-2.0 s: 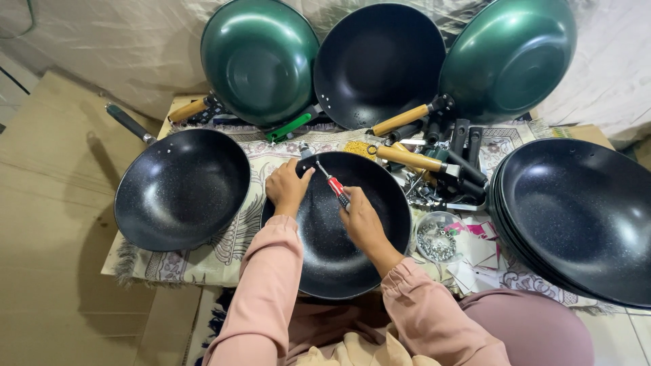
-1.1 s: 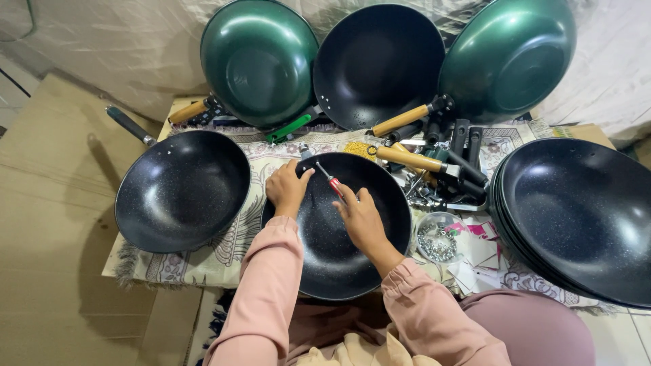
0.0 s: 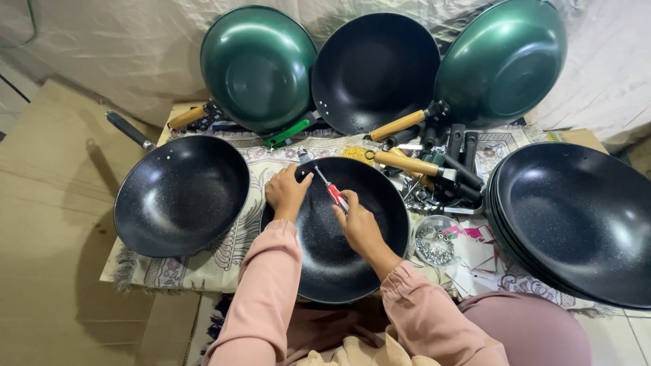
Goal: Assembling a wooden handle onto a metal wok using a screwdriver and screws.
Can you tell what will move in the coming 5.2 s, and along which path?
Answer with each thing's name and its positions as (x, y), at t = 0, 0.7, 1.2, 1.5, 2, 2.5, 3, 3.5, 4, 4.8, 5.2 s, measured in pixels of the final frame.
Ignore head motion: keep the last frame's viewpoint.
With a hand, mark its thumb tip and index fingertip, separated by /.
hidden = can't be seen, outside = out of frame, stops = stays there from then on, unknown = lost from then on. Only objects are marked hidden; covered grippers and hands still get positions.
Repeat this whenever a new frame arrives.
red patterned screwdriver: (334, 191) (367, 178) (428, 190) stops
black speckled wok: (336, 230) (333, 226) (331, 227) (331, 227) (333, 229) (330, 225) (331, 226) (326, 227) (319, 225) stops
wooden handle with hanging loop: (406, 164) (406, 164) (417, 164) (414, 167) (417, 166) (417, 166) (417, 166) (427, 173) stops
left hand: (310, 177)/(295, 175) (348, 173)/(351, 164) (413, 176)/(412, 178) (411, 181)/(411, 181) (404, 189)/(403, 168) (410, 230)/(400, 190) (392, 267)/(407, 226) (381, 273)/(399, 237) (385, 257)/(386, 222) (369, 272)/(371, 266) (404, 192)/(401, 187)
right hand: (334, 208)/(342, 194) (373, 193)/(373, 172) (439, 208)/(439, 191) (442, 199)/(440, 188) (438, 200)/(442, 191) (438, 200)/(443, 190) (438, 201)/(444, 191) (443, 187)/(447, 184) (438, 183)/(446, 170) (433, 183)/(445, 171) (433, 174)/(440, 164)

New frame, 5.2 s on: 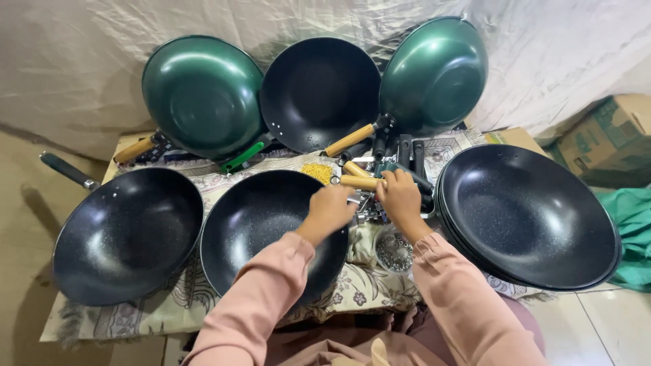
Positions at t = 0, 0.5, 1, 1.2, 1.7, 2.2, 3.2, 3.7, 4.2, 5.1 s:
black wok handle: hidden (355, 159) (357, 154) (358, 153) (380, 176) (368, 210) (389, 191) (378, 207) (376, 204) (368, 214)
left hand: (353, 204)/(351, 199) (352, 168)/(350, 154) (359, 160)/(353, 153) (358, 158)/(354, 150) (365, 206)/(355, 199) (366, 221)/(365, 204) (373, 225)/(377, 202) (386, 216)/(379, 197) (382, 222)/(377, 201) (363, 224)/(363, 207)
right hand: (379, 184)/(384, 174) (360, 164)/(356, 151) (363, 158)/(354, 148) (370, 160)/(357, 146) (394, 169)/(413, 153) (358, 222)/(366, 199) (395, 182)/(404, 164) (381, 188)/(376, 191) (383, 188)/(380, 183) (366, 229)/(389, 164)

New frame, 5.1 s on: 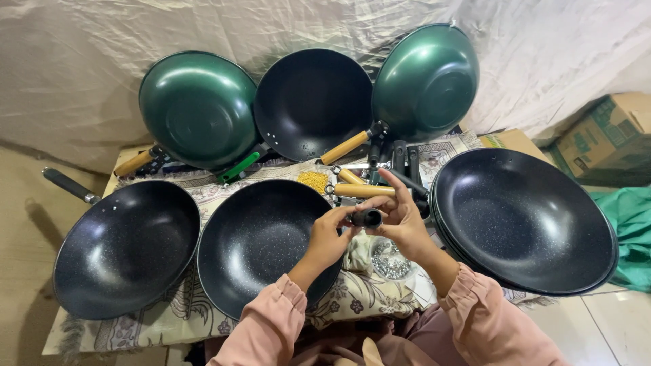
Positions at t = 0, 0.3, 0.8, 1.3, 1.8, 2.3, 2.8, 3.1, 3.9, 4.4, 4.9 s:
black wok handle: (365, 218) (363, 224) (376, 207) (373, 220) (380, 219) stops
left hand: (361, 228)/(360, 211) (357, 226)/(357, 207) (354, 223)/(354, 211) (364, 225)/(359, 213) (368, 230)/(361, 211) (359, 240)/(355, 219) (356, 235)/(352, 222) (361, 238)/(359, 216) (358, 234)/(357, 222) stops
right hand: (364, 232)/(384, 167) (361, 235)/(378, 172) (381, 207)/(392, 173) (371, 234)/(368, 211) (371, 238)/(366, 209) (384, 231)/(377, 211) (378, 237)/(372, 218) (380, 233)/(376, 214) stops

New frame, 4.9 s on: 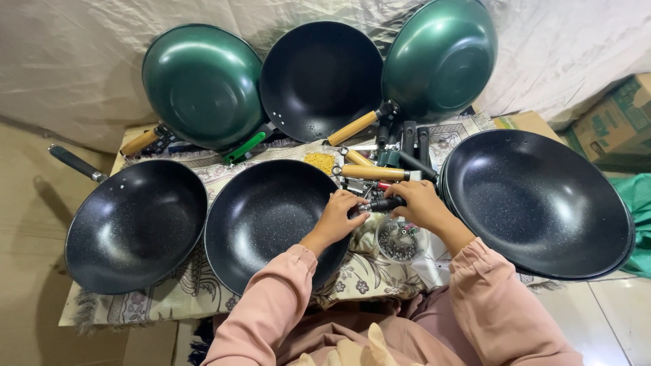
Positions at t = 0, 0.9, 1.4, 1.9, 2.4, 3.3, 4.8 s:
right hand: (392, 217)/(389, 198) (389, 217)/(384, 199) (394, 219)/(388, 197) (393, 220)/(387, 198) (384, 222)/(383, 201) (378, 223)/(375, 201) (411, 211)/(394, 188)

